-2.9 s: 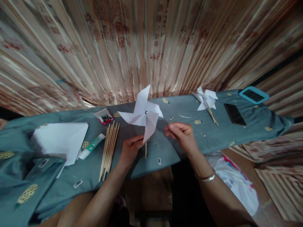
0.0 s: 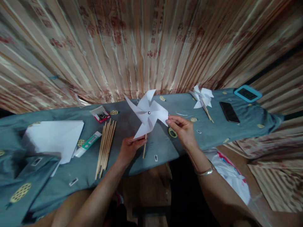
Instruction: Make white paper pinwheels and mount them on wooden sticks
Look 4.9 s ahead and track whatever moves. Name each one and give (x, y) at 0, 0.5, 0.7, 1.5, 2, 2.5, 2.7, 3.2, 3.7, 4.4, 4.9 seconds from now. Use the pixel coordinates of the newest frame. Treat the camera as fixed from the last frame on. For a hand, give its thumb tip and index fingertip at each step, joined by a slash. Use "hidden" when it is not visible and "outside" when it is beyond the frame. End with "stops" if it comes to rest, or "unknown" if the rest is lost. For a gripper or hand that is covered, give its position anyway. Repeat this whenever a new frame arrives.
white paper pinwheel on a wooden stick: (149, 113) (148, 113) (149, 113) (151, 114) (155, 116) (169, 122) (168, 122) (164, 120) (156, 116) (151, 115) (193, 91)
left hand: (148, 141)/(146, 136) (147, 140)/(145, 135) (148, 140)/(146, 136) (149, 141)/(147, 137) (152, 143)/(149, 139) (154, 149)/(153, 145) (154, 149)/(153, 144) (154, 147)/(153, 143) (154, 143)/(151, 140) (151, 141)/(149, 137) (150, 144)/(147, 138)
right hand: (165, 122)/(167, 118) (166, 122)/(168, 118) (169, 122)/(170, 117) (166, 123)/(167, 117) (164, 122)/(163, 119) (174, 118)/(168, 112) (171, 118)/(167, 113) (166, 119)/(163, 116) (154, 132)/(152, 128) (146, 139)/(146, 135) (186, 111)/(187, 113)

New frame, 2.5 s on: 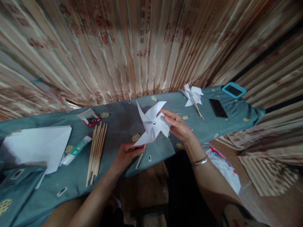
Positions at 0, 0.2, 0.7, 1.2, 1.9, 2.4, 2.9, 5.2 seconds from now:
white paper pinwheel on a wooden stick: (154, 123) (154, 123) (151, 121) (144, 117) (139, 114) (179, 91) (183, 94) (184, 96)
square white paper sheet: (47, 146) (47, 146) (47, 146) (47, 146) (47, 146) (47, 146) (47, 146) (15, 143)
left hand: (146, 150)/(146, 146) (146, 150)/(146, 145) (146, 148)/(145, 144) (146, 144)/(144, 141) (143, 142)/(141, 138) (142, 145)/(139, 139) (139, 146)/(137, 141) (142, 159)/(144, 161)
right hand: (163, 118)/(158, 112) (161, 118)/(157, 113) (156, 119)/(153, 116) (145, 133)/(143, 129) (137, 141)/(137, 137) (177, 110)/(177, 112) (189, 107)/(188, 107) (55, 117)/(60, 119)

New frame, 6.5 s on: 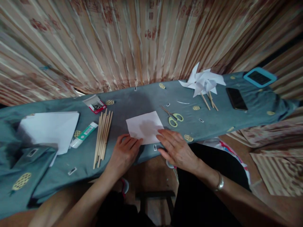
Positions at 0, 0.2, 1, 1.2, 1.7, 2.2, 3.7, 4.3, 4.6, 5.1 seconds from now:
square white paper sheet: (145, 127) (145, 134) (142, 128) (140, 129) (140, 129) (140, 129) (143, 128) (146, 129) (145, 129) (145, 131)
left hand: (138, 145)/(144, 142) (150, 152)/(154, 146) (144, 149)/(146, 137) (150, 154)/(149, 138) (151, 156)/(148, 138) (150, 156)/(148, 138) (150, 156)/(147, 138) (147, 158)/(146, 140) (136, 163)/(137, 145) (129, 166)/(131, 150)
right hand: (159, 148)/(156, 138) (155, 149)/(151, 145) (149, 122)/(147, 123) (149, 121)/(147, 122) (148, 120)/(147, 121) (149, 119)/(147, 121) (149, 133)/(151, 118) (168, 128)/(170, 115) stops

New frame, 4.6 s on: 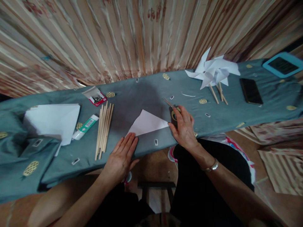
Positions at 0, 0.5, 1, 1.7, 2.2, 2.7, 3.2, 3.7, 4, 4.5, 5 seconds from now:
square white paper sheet: (146, 123) (146, 125) (144, 127) (132, 111) (135, 115) (137, 121) (140, 120) (142, 122) (142, 121) (144, 119) (141, 118)
left hand: (137, 156)/(138, 139) (129, 158)/(131, 144) (135, 151)/(136, 137) (130, 118)/(131, 116) (131, 117)/(133, 116) (120, 112)/(120, 113) (132, 118)/(130, 117) (131, 116)/(130, 117) (131, 114)/(130, 116) (134, 116)/(132, 115) (122, 111)/(123, 115)
right hand: (170, 123)/(173, 108) (171, 122)/(172, 109) (158, 127)/(158, 113) (164, 109)/(157, 110) (143, 122)/(147, 125) (145, 127)/(150, 129) (149, 125)/(153, 127) (158, 121)/(159, 102) (158, 120)/(157, 106) (154, 121)/(152, 124) (145, 134)/(150, 137)

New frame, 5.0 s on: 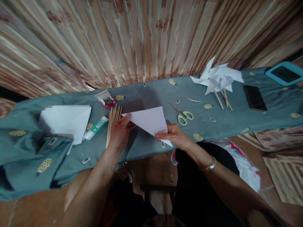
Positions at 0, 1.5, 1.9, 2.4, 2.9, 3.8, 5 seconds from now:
square white paper sheet: (151, 121) (153, 120) (158, 119) (158, 123) (149, 129) (149, 129) (146, 130)
left hand: (133, 113)/(133, 117) (147, 123)/(147, 119) (151, 135)/(165, 125) (149, 133)/(158, 130) (144, 140)/(148, 140) (144, 145)/(151, 135) (154, 153)/(155, 136)
right hand: (154, 136)/(158, 139) (165, 121)/(164, 121) (165, 122)/(167, 106) (169, 123)/(162, 118) (163, 136)/(155, 133) (160, 130)/(159, 127) (160, 128)/(157, 125)

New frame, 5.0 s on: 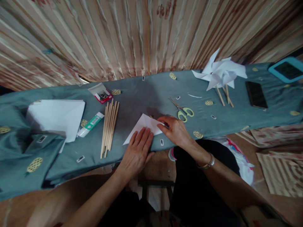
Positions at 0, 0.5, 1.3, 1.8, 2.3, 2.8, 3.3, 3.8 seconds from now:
square white paper sheet: (145, 127) (145, 126) (146, 125) (147, 126) (146, 126) (146, 129) (145, 128) (142, 119)
left hand: (153, 151)/(153, 134) (153, 151)/(153, 134) (154, 153)/(152, 133) (153, 153)/(153, 135) (151, 154)/(152, 135) (132, 163)/(131, 144) (133, 156)/(127, 138) unknown
right hand: (159, 125)/(156, 122) (158, 125)/(157, 120) (154, 133)/(159, 115) (173, 129)/(174, 114) (160, 136)/(153, 131) (161, 137)/(154, 132) (154, 125)/(156, 112) (157, 119)/(155, 118)

